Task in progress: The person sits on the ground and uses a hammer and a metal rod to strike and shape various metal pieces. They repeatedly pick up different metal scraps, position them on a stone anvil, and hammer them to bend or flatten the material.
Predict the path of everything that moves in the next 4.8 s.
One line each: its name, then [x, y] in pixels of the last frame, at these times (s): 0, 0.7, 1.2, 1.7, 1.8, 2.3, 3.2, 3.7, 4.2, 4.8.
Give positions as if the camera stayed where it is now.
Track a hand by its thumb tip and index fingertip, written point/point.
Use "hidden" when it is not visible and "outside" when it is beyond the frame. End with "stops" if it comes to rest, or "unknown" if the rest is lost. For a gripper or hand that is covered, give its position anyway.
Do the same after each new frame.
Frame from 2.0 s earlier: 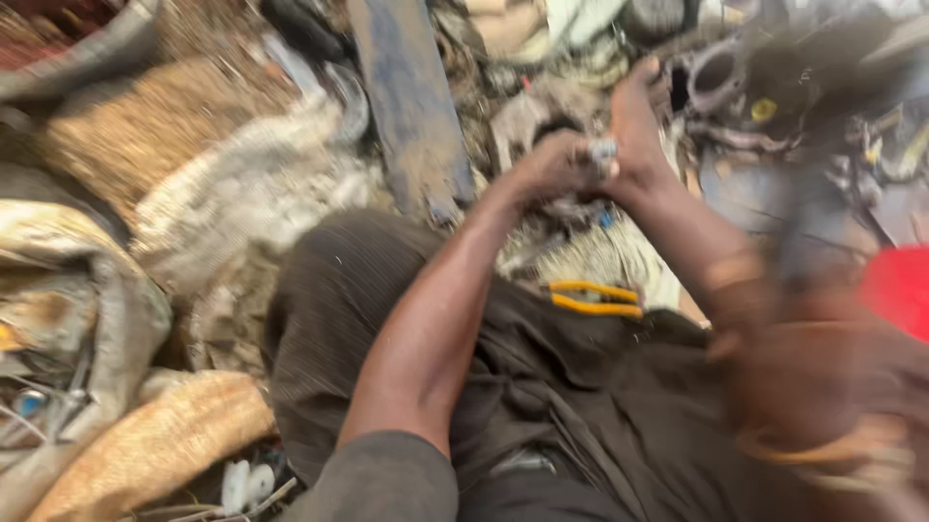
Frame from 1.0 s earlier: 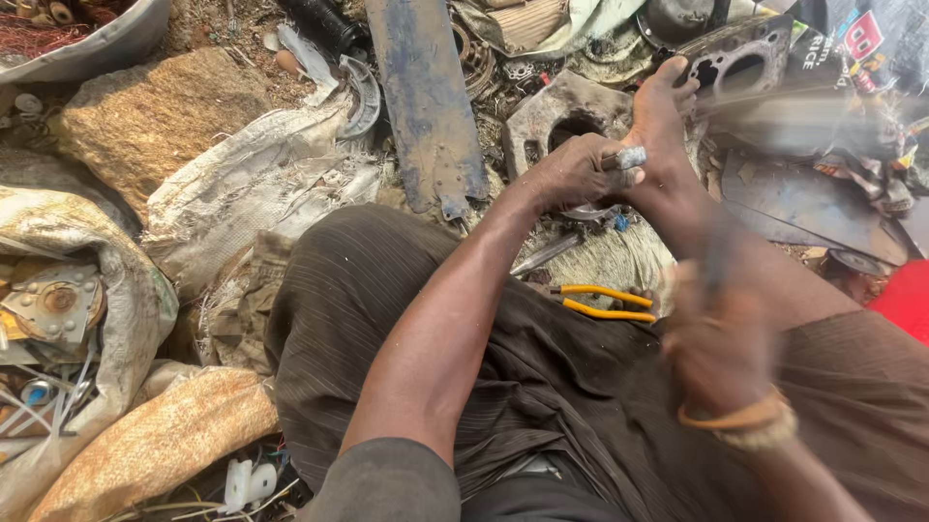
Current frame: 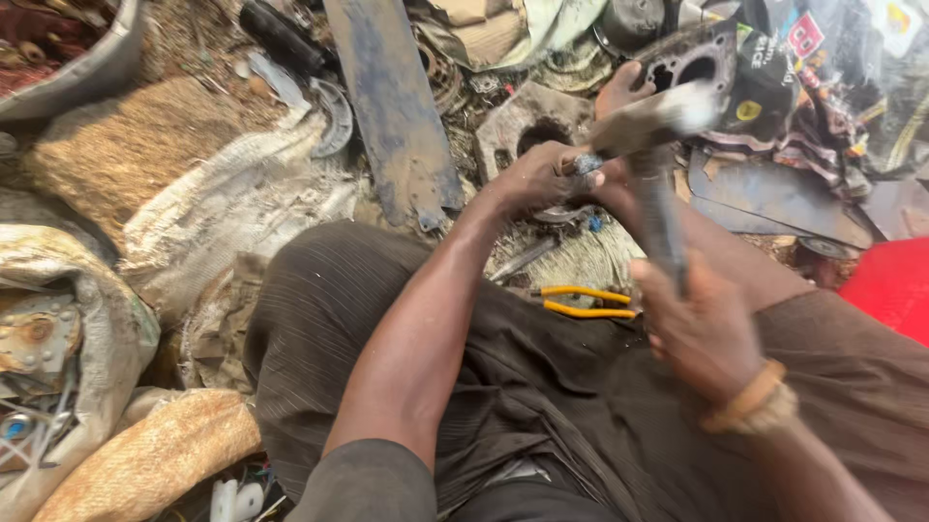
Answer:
steel hammer: [656, 210] [823, 198] [605, 354] [589, 341] [588, 345] [583, 337] stops
steel chisel rod: [581, 168] [577, 162] [501, 144] [506, 162] [514, 150] [555, 153] outside outside [359, 10] outside
curved metal brake shoe: [559, 216] [559, 216] [559, 216] [559, 216] [559, 216] [594, 221] [600, 222] [606, 237] [629, 237] [534, 245]
left hand: [600, 178]/[589, 186] [594, 172]/[584, 178] [518, 151]/[515, 159] [504, 171]/[508, 166] [515, 174]/[518, 171] [582, 178]/[581, 164] outside outside outside outside
right hand: [651, 278]/[661, 296] [757, 258]/[751, 288] [584, 358]/[594, 368] [584, 341]/[597, 333] [594, 335]/[609, 321] [633, 209]/[597, 207] [591, 233]/[612, 191] [603, 268]/[619, 256] [632, 284]/[650, 275] [576, 269]/[581, 221]

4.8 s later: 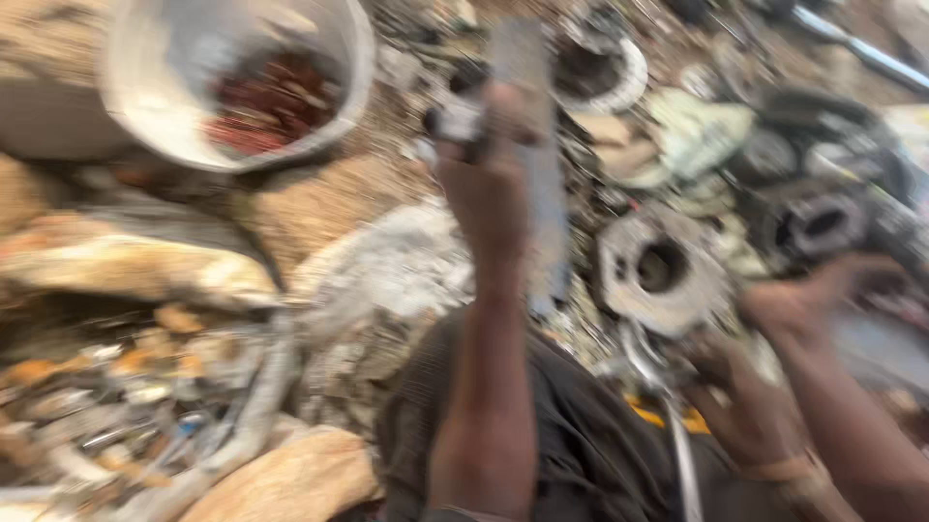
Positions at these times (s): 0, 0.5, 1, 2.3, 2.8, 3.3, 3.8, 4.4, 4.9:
steel chisel rod: [467, 130] [456, 172] [425, 159] [412, 190] [388, 211] [364, 231] [419, 190] [591, 259] [568, 309]
curved metal brake shoe: [642, 355] [626, 315] [574, 101] hidden hidden hidden hidden hidden hidden
curved metal brake shoe: [474, 204] [474, 204] [474, 204] [474, 204] [474, 204] [474, 204] [501, 234] [683, 350] [727, 388]
left hand: [492, 96]/[516, 100] [446, 104]/[470, 105] [429, 115]/[455, 109] [408, 123]/[432, 119] [365, 131]/[387, 130] [330, 149]/[354, 136] [414, 110]/[433, 114] [635, 268]/[624, 246] [743, 377]/[744, 366]
right hand: [681, 388]/[694, 342] [663, 386]/[729, 319] [601, 123]/[606, 82] [596, 384]/[598, 363] [524, 312]/[558, 278] [514, 257]/[517, 237] [529, 248]/[523, 233] [693, 382]/[703, 336] [716, 411]/[743, 362]

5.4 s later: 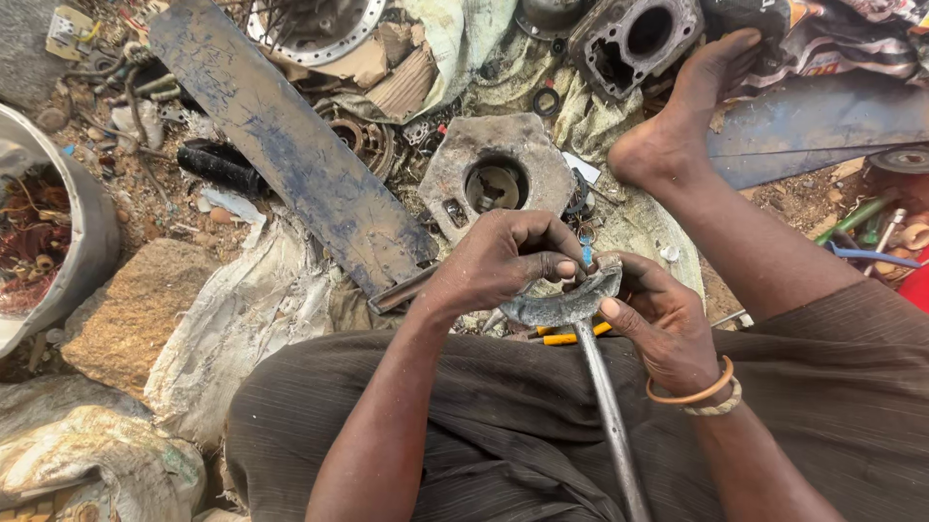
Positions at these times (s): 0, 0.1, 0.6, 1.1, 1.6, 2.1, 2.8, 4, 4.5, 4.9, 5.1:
steel chisel rod: [424, 283] [424, 283] [424, 283] [424, 283] [424, 283] [424, 283] [432, 276] [433, 277] [409, 184] [411, 182] [393, 209]
curved metal brake shoe: [563, 304] [559, 313] [603, 270] [559, 284] [555, 294] [554, 240] [531, 189] [559, 195] stops
left hand: [574, 271]/[576, 261] [573, 278]/[578, 266] [541, 289]/[543, 269] outside [515, 266]/[508, 278] [522, 237]/[520, 214] [459, 248]/[461, 247] [467, 247]/[464, 245] [441, 192]/[424, 186] [444, 180]/[428, 176] [432, 154]/[413, 166]
right hand: [605, 308]/[601, 260] [602, 314]/[596, 264] [623, 266]/[626, 248] [591, 276]/[595, 241] [599, 311]/[602, 274] [579, 291]/[583, 242] [550, 212]/[569, 199] [598, 205]/[608, 206] [587, 139]/[604, 113] [558, 259]/[568, 225] outside

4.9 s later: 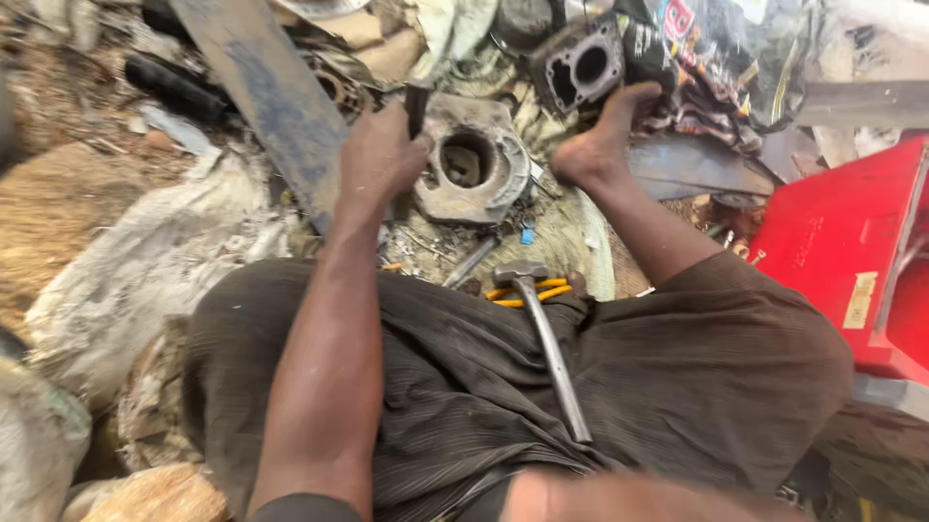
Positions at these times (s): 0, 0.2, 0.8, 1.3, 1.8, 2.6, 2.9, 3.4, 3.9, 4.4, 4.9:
steel hammer: [549, 338] [549, 338] [549, 338] [549, 338] [549, 338] [549, 338] [545, 336] [558, 319] [558, 324] stops
steel chisel rod: [412, 123] [397, 139] [425, 149] [471, 165] [530, 146] [542, 164] [532, 164] [520, 154] [518, 176] [505, 158] [509, 154]
left hand: [425, 141]/[407, 138] [422, 112]/[399, 123] [440, 122]/[430, 127] [474, 129]/[445, 104] [550, 160]/[528, 124] [551, 192]/[544, 137] [546, 194]/[539, 155] [546, 181]/[530, 131] [517, 189]/[541, 155] [524, 175]/[528, 137] [529, 175]/[517, 144]
right hand: [547, 191]/[556, 165] [573, 502]/[586, 481] [585, 486]/[592, 471] [582, 449]/[587, 435] [589, 427]/[594, 413] [556, 339]/[565, 320] [522, 323]/[538, 302] [535, 287]/[524, 292] [537, 279]/[532, 294] [534, 278]/[527, 285] [532, 279]/[528, 287]

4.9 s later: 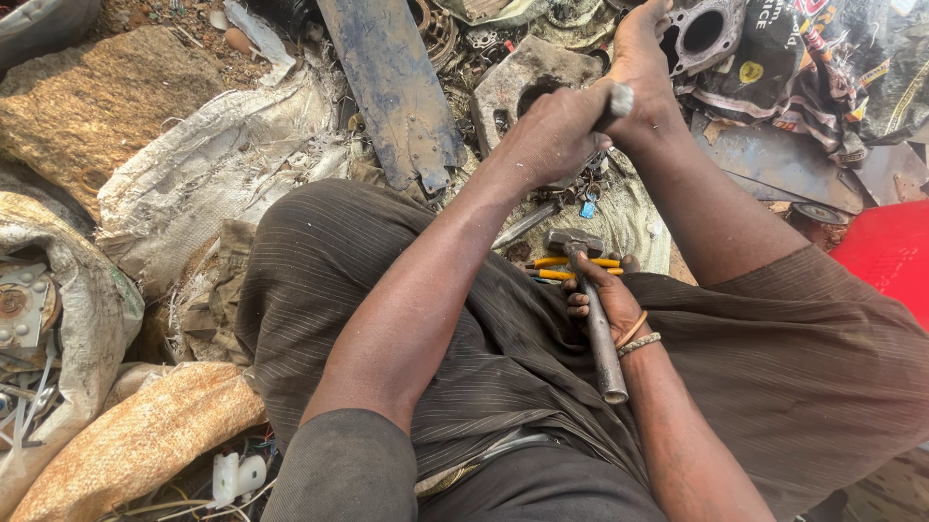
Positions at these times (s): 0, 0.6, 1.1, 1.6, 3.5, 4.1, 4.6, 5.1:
steel hammer: [595, 307] [593, 308] [597, 307] [775, 218] [776, 213] [719, 192] outside [845, 347]
steel chisel rod: [607, 112] [620, 124] [616, 116] [623, 120] [625, 121] [636, 130] [622, 121] [642, 121]
left hand: [612, 142]/[606, 106] [620, 152]/[618, 120] [613, 147]/[622, 114] [617, 151]/[629, 116] [606, 141]/[623, 128] [612, 146]/[638, 117] [618, 147]/[625, 120] [621, 146]/[640, 115]
right hand: [582, 255]/[575, 263] [578, 257]/[571, 262] [579, 266]/[575, 262] [725, 238]/[781, 186] [836, 202]/[823, 226] [684, 172]/[687, 128] [644, 27]/[589, 39] [641, 6]/[593, 30]

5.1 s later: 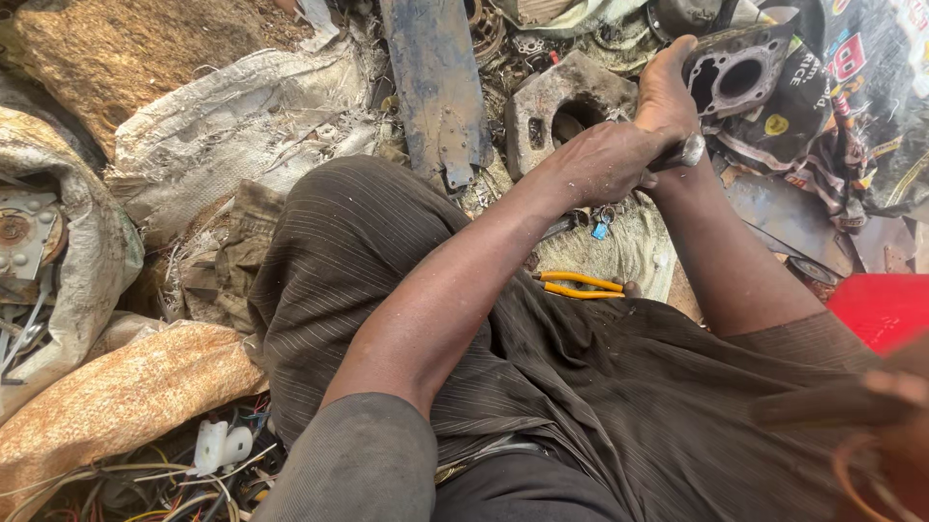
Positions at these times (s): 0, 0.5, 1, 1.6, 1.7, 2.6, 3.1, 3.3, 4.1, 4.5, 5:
steel hammer: [827, 403] [880, 392] [896, 394] [919, 366] [912, 367] [837, 376] [647, 340] [639, 323] [606, 313] stops
steel chisel rod: [672, 154] [663, 152] [660, 149] [661, 155] [665, 156] [646, 161] [626, 95] [602, 76] [525, 114] [535, 117] [541, 114]
left hand: [647, 174]/[671, 148] [646, 178]/[656, 147] [639, 168]/[655, 147] [640, 177]/[672, 149] [640, 181]/[671, 149] [615, 179]/[643, 164] [634, 116]/[628, 78] [625, 91]/[612, 49] [505, 137]/[502, 117] [513, 152]/[508, 133] [508, 150]/[513, 130]
right hand: [689, 42]/[635, 56] [704, 61]/[658, 64] [683, 97]/[641, 57] [678, 68]/[635, 58] [688, 48]/[620, 53] [648, 50]/[618, 56] [610, 111]/[609, 127] [604, 106]/[597, 119] [593, 281]/[610, 271] [596, 188]/[613, 166] outside

